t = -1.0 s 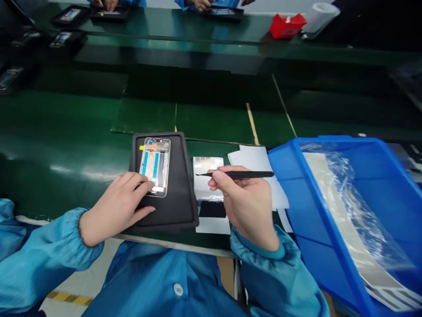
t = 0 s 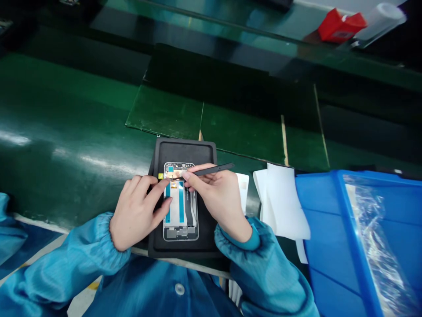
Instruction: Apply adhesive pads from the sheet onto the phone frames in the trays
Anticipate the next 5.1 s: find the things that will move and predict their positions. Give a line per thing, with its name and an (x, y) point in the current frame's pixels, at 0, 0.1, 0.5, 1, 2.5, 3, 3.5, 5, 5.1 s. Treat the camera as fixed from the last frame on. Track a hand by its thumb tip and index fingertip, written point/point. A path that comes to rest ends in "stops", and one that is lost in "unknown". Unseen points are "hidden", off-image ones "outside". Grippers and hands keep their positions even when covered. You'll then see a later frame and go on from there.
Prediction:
black tweezers: (207, 171) (207, 171) (207, 171) (242, 184) (260, 190) (313, 214) (273, 207) (218, 188) (214, 186)
small gray adhesive pad: hidden hidden hidden hidden hidden (254, 196) (213, 196) (179, 186) (177, 185)
left hand: (168, 197)/(169, 180) (168, 197)/(168, 180) (168, 197)/(168, 180) (167, 200)/(174, 179) (232, 170)/(229, 171) (258, 184)/(247, 184) (202, 194)/(200, 196) (163, 186)/(167, 179) (160, 190)/(163, 181)
right hand: (181, 171)/(185, 172) (181, 171)/(185, 172) (181, 171)/(184, 172) (215, 177)/(218, 174) (243, 184)/(243, 181) (275, 198)/(282, 196) (233, 197)/(242, 193) (192, 184)/(197, 182) (186, 182)/(191, 182)

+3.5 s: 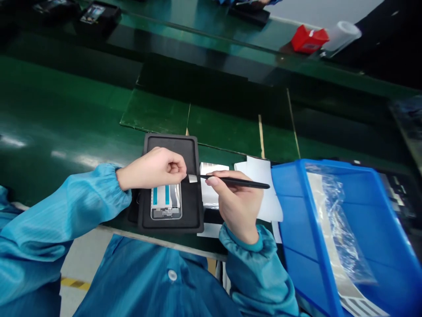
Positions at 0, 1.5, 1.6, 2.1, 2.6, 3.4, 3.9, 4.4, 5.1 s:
black tweezers: (236, 181) (196, 171) (193, 169) (188, 170) (189, 170) (234, 201) (290, 207) (257, 180) (234, 176)
black tray with phone frame: (169, 188) (169, 188) (169, 188) (169, 188) (169, 188) (170, 183) hidden hidden (86, 155)
small gray adhesive pad: (193, 178) (165, 171) (163, 170) (162, 170) (163, 171) hidden hidden hidden hidden
left hand: (183, 175)/(182, 178) (152, 171)/(156, 166) (150, 176)/(153, 169) (149, 177)/(152, 168) (153, 181)/(158, 169) (147, 178)/(146, 168) unknown
right hand: (208, 177)/(214, 174) (175, 169)/(180, 168) (171, 168)/(175, 168) (168, 168)/(172, 169) (169, 169)/(172, 169) (205, 192)/(210, 190) (263, 195)/(268, 194) (239, 176)/(239, 174) (222, 171)/(220, 170)

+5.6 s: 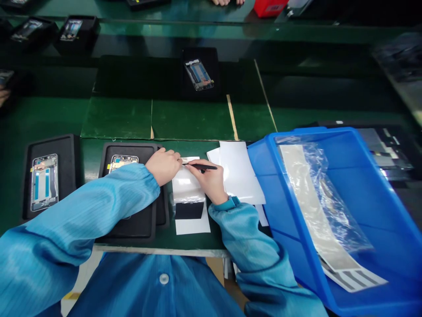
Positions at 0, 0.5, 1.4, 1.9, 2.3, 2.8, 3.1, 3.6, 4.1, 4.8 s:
black tweezers: (201, 166) (214, 178) (169, 182) (148, 176) (143, 175) (143, 175) (144, 175) (143, 176) (198, 199) (232, 222)
black tray with phone frame: (127, 165) (127, 165) (127, 165) (134, 190) (127, 186) stops
small gray adhesive pad: hidden (175, 177) (138, 182) (121, 181) (120, 181) (121, 180) (122, 180) (122, 180) hidden hidden
left hand: (176, 164)/(177, 165) (174, 173)/(175, 169) (124, 191)/(126, 182) (136, 222)/(134, 213) (117, 198)/(117, 189) (117, 197)/(118, 189) (118, 198)/(118, 189) (121, 198)/(124, 181) (119, 201)/(124, 187) (178, 204)/(180, 200)
right hand: (187, 165)/(188, 164) (189, 175)/(193, 172) (148, 180)/(154, 177) (128, 178)/(135, 177) (125, 177)/(130, 177) (125, 177)/(130, 177) (126, 177)/(131, 177) (127, 178)/(132, 176) (173, 194)/(181, 190) (211, 215)/(218, 212)

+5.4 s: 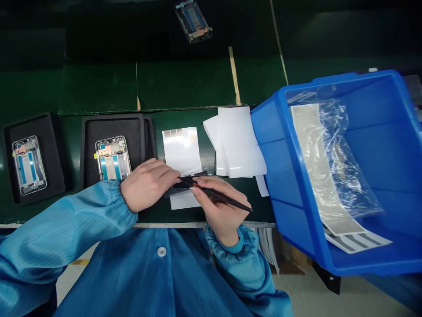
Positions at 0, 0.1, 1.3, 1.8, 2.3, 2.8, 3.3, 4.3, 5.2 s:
black tweezers: (218, 195) (217, 195) (157, 151) (125, 143) (124, 142) (126, 143) (159, 162) (232, 150) (218, 133)
black tray with phone frame: (114, 159) (114, 159) (114, 159) (117, 166) (116, 165) (116, 165) (114, 167) (16, 153) (25, 158)
left hand: (181, 180)/(178, 177) (181, 180)/(178, 177) (100, 164)/(100, 153) (104, 166)/(103, 150) (104, 165)/(103, 150) (107, 166)/(109, 152) (94, 164)/(91, 153) (34, 139)/(25, 128) (184, 140)/(190, 135)
right hand: (191, 187)/(196, 182) (191, 186)/(196, 183) (136, 153)/(143, 151) (107, 146)/(113, 147) (106, 146)/(112, 146) (108, 147)/(114, 148) (140, 160)/(146, 157) (204, 148)/(211, 144) (200, 133)/(202, 131)

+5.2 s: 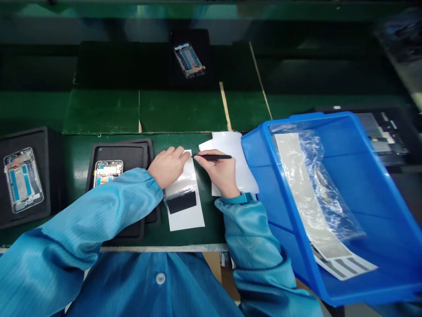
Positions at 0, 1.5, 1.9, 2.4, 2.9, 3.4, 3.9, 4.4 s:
black tweezers: (212, 157) (168, 174) (163, 171) (143, 173) (129, 174) (129, 174) (130, 174) (166, 189)
small gray adhesive pad: hidden (138, 180) (135, 176) (116, 180) (108, 180) (108, 179) (110, 180) hidden
left hand: (181, 162)/(187, 156) (133, 176)/(133, 180) (118, 195)/(118, 185) (124, 216)/(124, 212) (104, 202)/(104, 196) (104, 201)/(104, 194) (107, 196)/(110, 181) (107, 199)/(113, 185)
right hand: (196, 156)/(198, 154) (148, 176)/(153, 171) (144, 174)/(150, 170) (123, 174)/(131, 173) (112, 177)/(116, 178) (112, 176)/(117, 177) (112, 177)/(118, 177) (147, 186)/(152, 182)

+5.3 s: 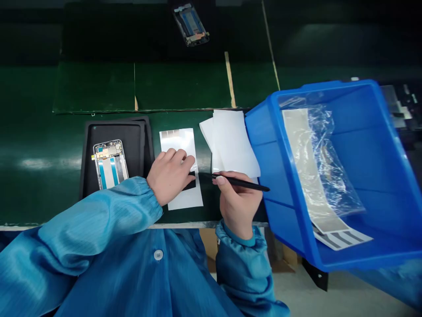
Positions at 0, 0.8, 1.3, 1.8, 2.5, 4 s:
black tweezers: (236, 181) (232, 180) (231, 181) (235, 175) (129, 149) (123, 150)
left hand: (190, 176)/(187, 165) (200, 172)/(191, 171) (198, 172)/(189, 171) (188, 168)/(183, 169) (98, 169)/(97, 157) (102, 170)/(104, 156)
right hand: (215, 176)/(220, 172) (209, 175)/(215, 171) (207, 175)/(213, 172) (207, 165)/(215, 165) (110, 150)/(117, 151) (105, 151)/(110, 152)

